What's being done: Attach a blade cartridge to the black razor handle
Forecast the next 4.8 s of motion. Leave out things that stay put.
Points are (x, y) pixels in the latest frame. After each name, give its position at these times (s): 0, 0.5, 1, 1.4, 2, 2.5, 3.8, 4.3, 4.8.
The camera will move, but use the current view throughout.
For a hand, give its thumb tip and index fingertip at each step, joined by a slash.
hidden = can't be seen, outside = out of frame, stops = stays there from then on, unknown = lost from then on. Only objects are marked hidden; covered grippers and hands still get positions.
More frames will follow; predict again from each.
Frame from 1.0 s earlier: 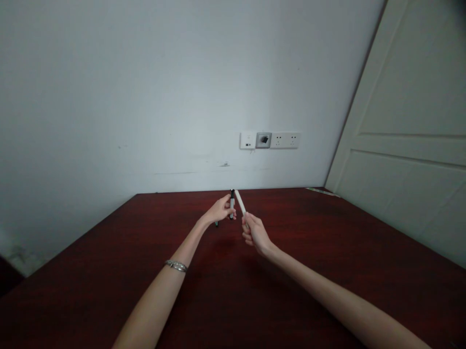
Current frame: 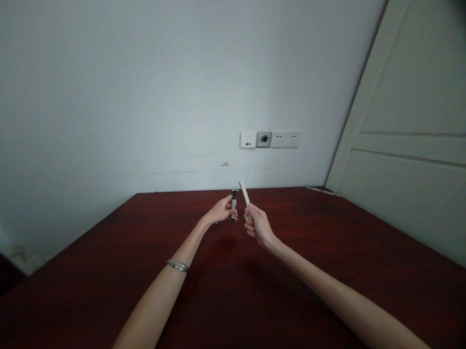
black and silver razor handle: (234, 205) (234, 205) (235, 204) (235, 201) (235, 203) (235, 202) (230, 200) (230, 201) (230, 196)
white toothbrush: (248, 205) (244, 213) (245, 206) (246, 205) (241, 209) (242, 208) (250, 196) (250, 197) (255, 193)
left hand: (239, 212)/(237, 205) (240, 212)/(239, 203) (240, 212)/(239, 203) (241, 209)/(240, 201) (240, 209)/(238, 202) (240, 208)/(239, 200) (233, 203)/(235, 203) (232, 204)/(234, 203) (231, 198)/(233, 198)
right hand: (247, 207)/(247, 218) (244, 210)/(244, 221) (243, 206)/(243, 217) (245, 207)/(243, 218) (243, 207)/(242, 218) (242, 209)/(242, 221) (251, 196)/(261, 206) (249, 196)/(257, 205) (255, 193)/(263, 203)

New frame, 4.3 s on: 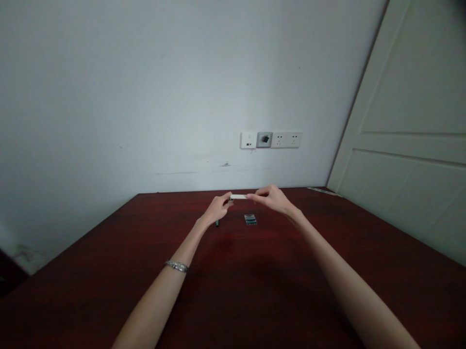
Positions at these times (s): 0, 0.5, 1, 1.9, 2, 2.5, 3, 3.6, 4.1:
white toothbrush: (250, 197) (255, 193) (254, 193) (256, 196) (255, 195) (259, 195) (253, 191) (251, 192) (250, 192)
left hand: (232, 204)/(234, 203) (231, 199)/(233, 198) (232, 201)/(233, 201) (231, 203)/(233, 203) (232, 203)/(233, 203) (229, 201)/(229, 200) (239, 212)/(236, 206) stops

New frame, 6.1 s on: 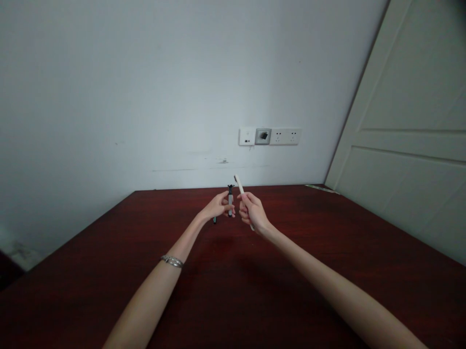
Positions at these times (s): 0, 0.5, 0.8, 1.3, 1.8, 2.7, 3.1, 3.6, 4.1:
white toothbrush: (244, 199) (239, 206) (242, 198) (239, 206) (234, 208) (244, 193) (247, 190) (256, 194) (249, 198)
left hand: (237, 207)/(235, 200) (237, 206)/(235, 197) (238, 207)/(236, 199) (238, 207)/(236, 198) (236, 208)/(234, 201) (234, 205)/(231, 199) (230, 203)/(232, 200) stops
right hand: (240, 195)/(239, 201) (238, 202)/(237, 208) (240, 197)/(239, 202) (237, 201)/(237, 208) (232, 202)/(232, 209) (242, 190)/(240, 195) (244, 190)/(255, 200) (252, 196)/(263, 202) (245, 200)/(256, 207)

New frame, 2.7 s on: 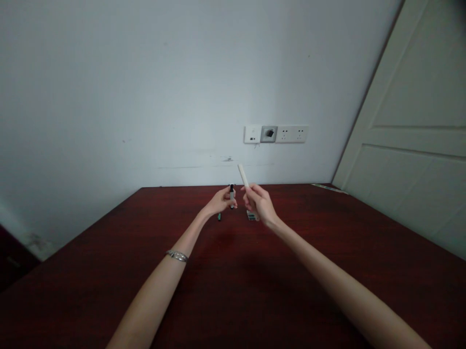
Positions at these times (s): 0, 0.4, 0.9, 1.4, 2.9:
white toothbrush: (248, 190) (251, 188) (260, 191) (253, 196) (257, 193)
left hand: (238, 203)/(236, 197) (234, 200)/(236, 197) (232, 196)/(236, 195) (235, 198)/(241, 198) (227, 196)/(236, 195)
right hand: (246, 187)/(244, 193) (248, 187)/(259, 198) (257, 193)/(268, 200) (250, 197)/(261, 204) (253, 195)/(263, 202)

